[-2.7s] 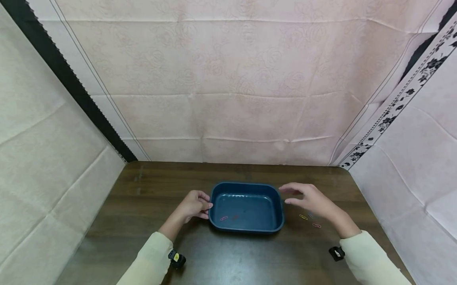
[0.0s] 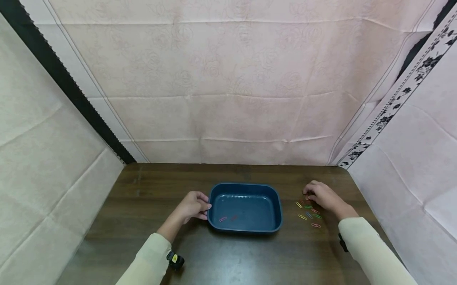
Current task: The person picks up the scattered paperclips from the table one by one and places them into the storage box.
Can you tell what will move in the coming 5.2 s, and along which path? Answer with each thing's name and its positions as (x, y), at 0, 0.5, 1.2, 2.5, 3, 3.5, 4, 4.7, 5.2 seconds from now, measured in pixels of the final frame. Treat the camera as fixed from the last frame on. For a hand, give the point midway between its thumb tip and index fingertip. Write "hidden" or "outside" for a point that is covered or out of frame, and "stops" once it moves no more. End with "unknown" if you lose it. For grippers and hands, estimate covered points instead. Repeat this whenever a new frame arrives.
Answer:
pink paperclip: (306, 197) (305, 197) (305, 197) (304, 196) (297, 194) (291, 193) (281, 194) (268, 198) (259, 205)
right hand: (305, 196) (305, 196) (305, 196) (305, 196) (298, 194) (290, 193) (282, 194) (268, 197) (259, 206)

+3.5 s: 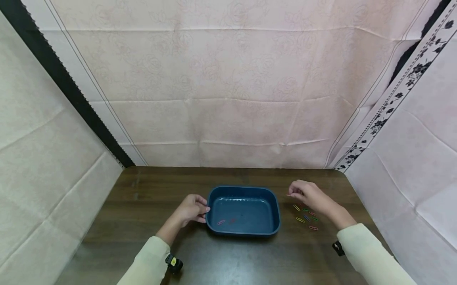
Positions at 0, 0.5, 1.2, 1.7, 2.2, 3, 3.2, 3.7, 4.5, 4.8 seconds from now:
pink paperclip: (288, 195) (279, 196) (267, 200) (257, 207) (250, 213) (243, 220) stops
right hand: (288, 195) (280, 196) (266, 199) (257, 208) (250, 212) (242, 219) (242, 220) (241, 220) (241, 219) (243, 216)

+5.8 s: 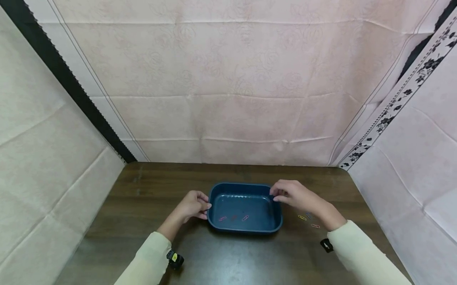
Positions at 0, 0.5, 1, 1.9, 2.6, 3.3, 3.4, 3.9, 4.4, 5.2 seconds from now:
red paperclip: hidden hidden (306, 201) (306, 201) (307, 200) (308, 201) (308, 202) (308, 201) (303, 199) (292, 196)
right hand: (270, 197) (288, 195) (301, 195) (308, 198) (306, 201) (308, 202) (308, 202) (307, 202) (303, 199) (291, 195)

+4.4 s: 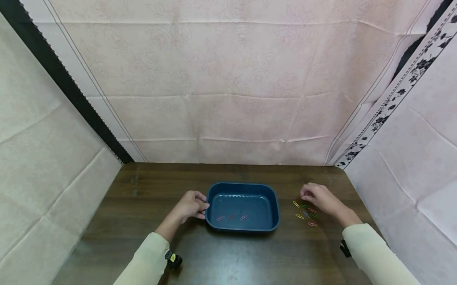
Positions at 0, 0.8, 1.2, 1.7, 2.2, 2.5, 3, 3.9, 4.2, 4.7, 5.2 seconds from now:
red paperclip: (301, 198) (290, 195) (282, 195) (271, 197) (261, 204) (258, 209) (256, 214) (255, 218) stops
right hand: (300, 198) (289, 194) (281, 194) (269, 196) (260, 204) (257, 208) (253, 213) (252, 218) (252, 219) (251, 219) (251, 210)

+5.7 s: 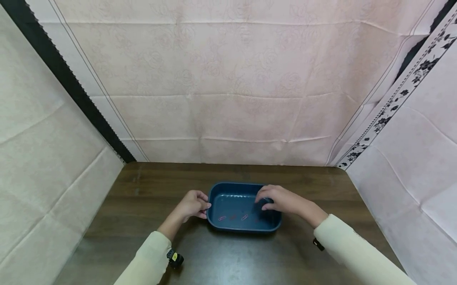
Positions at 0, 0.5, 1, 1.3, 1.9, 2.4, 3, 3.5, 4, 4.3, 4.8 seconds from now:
pink paperclip: (313, 210) (313, 210) (313, 210) (313, 210) (313, 210) (313, 210) (313, 210) (313, 210) (313, 210) (311, 207) (303, 201)
right hand: (257, 206) (267, 202) (284, 197) (296, 196) (309, 202) (311, 207) (311, 210) (311, 210) (312, 211) (311, 207) (302, 201)

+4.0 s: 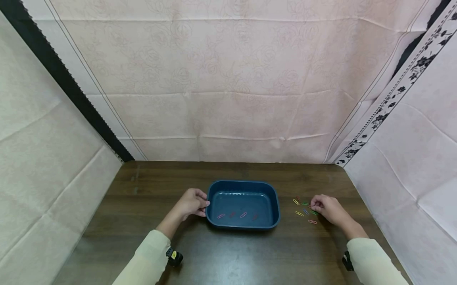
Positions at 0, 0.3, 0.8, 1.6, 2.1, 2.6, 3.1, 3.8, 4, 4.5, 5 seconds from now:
pink paperclip: (311, 207) (309, 205) (301, 198) (280, 195) (265, 195) (248, 199) (234, 203) (225, 206) (224, 207) stops
right hand: (310, 208) (309, 205) (300, 198) (279, 194) (264, 195) (247, 199) (233, 204) (223, 206) (221, 208) stops

